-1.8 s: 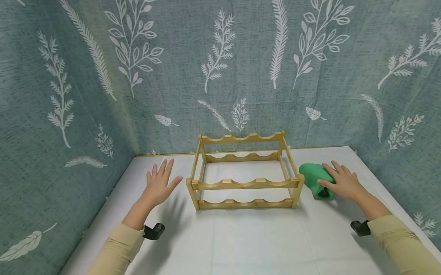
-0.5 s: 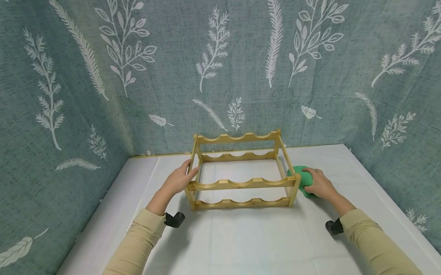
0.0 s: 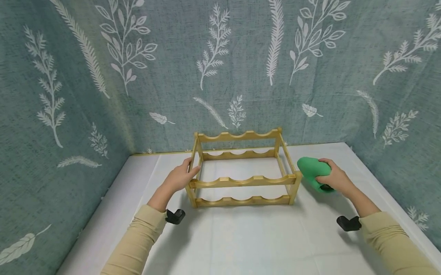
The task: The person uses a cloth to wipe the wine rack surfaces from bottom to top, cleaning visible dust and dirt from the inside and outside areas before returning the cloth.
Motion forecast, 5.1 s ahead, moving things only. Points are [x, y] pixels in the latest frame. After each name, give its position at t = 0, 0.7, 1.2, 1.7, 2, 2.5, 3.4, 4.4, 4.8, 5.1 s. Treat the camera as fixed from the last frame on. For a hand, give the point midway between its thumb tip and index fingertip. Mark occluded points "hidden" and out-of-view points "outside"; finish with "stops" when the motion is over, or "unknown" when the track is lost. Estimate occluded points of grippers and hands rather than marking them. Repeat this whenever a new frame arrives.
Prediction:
green cloth: [316, 173] [306, 175] [261, 203] [235, 212] [220, 215] [206, 215] [212, 211] [276, 210] [299, 213] [300, 213]
right hand: [310, 167] [301, 166] [257, 195] [230, 206] [215, 209] [202, 209] [211, 207] [273, 206] [295, 208] [294, 208]

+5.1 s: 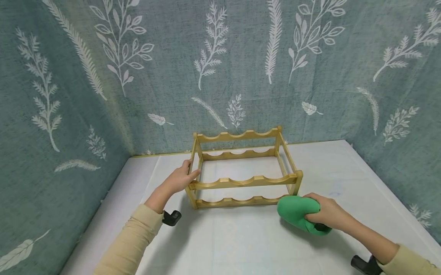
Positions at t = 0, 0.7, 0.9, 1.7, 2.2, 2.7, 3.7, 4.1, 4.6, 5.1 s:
green cloth: [301, 213] [225, 216] [209, 216] [226, 215] [260, 213] [296, 214] [318, 180] [301, 212] [311, 196] [309, 186]
right hand: [295, 207] [221, 210] [206, 211] [224, 209] [257, 207] [291, 209] [311, 175] [296, 206] [304, 190] [303, 180]

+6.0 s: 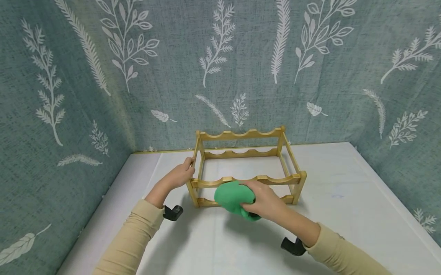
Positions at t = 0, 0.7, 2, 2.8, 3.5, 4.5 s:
green cloth: [236, 199] [202, 198] [309, 197] [202, 202] [249, 191] [257, 212]
right hand: [234, 193] [202, 191] [306, 190] [202, 195] [248, 184] [252, 204]

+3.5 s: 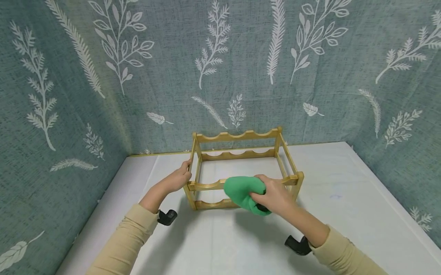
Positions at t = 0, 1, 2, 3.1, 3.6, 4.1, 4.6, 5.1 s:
green cloth: [246, 192] [255, 214] [196, 194] [208, 195] [245, 156] [250, 147] [237, 169] [223, 178]
wooden wine rack: [242, 170] [242, 170] [242, 170] [242, 170] [245, 175] [254, 186] [260, 193] [261, 192]
left hand: [186, 164] [189, 164] [189, 163] [189, 164] [191, 168] [197, 180] [202, 178] [207, 168]
right hand: [245, 185] [249, 206] [199, 187] [210, 186] [244, 146] [244, 139] [230, 162] [216, 171]

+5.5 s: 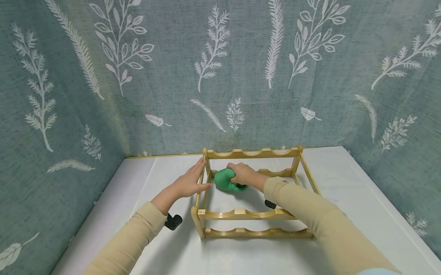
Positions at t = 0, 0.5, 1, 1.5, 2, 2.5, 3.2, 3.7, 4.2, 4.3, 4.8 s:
green cloth: [229, 180] [270, 180] [248, 178] [226, 176] [259, 177] [285, 183] [224, 167] [243, 162] [291, 160] [291, 161] [229, 166]
right hand: [223, 176] [262, 173] unknown

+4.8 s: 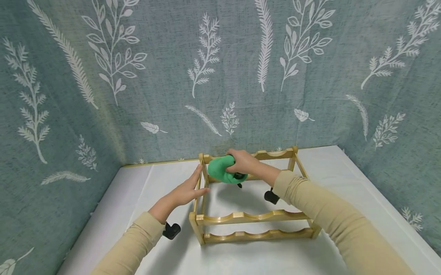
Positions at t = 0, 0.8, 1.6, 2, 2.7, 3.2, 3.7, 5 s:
green cloth: [225, 170] [288, 157] [321, 141] [341, 160] [349, 163] [349, 164] [347, 165] [347, 174]
wooden wine rack: [255, 196] hidden [255, 197] [255, 197] [252, 192] [249, 192] [248, 194] [247, 185]
right hand: [222, 164] [283, 149] [318, 134] [340, 152] [347, 156] [347, 158] [345, 161] [345, 165]

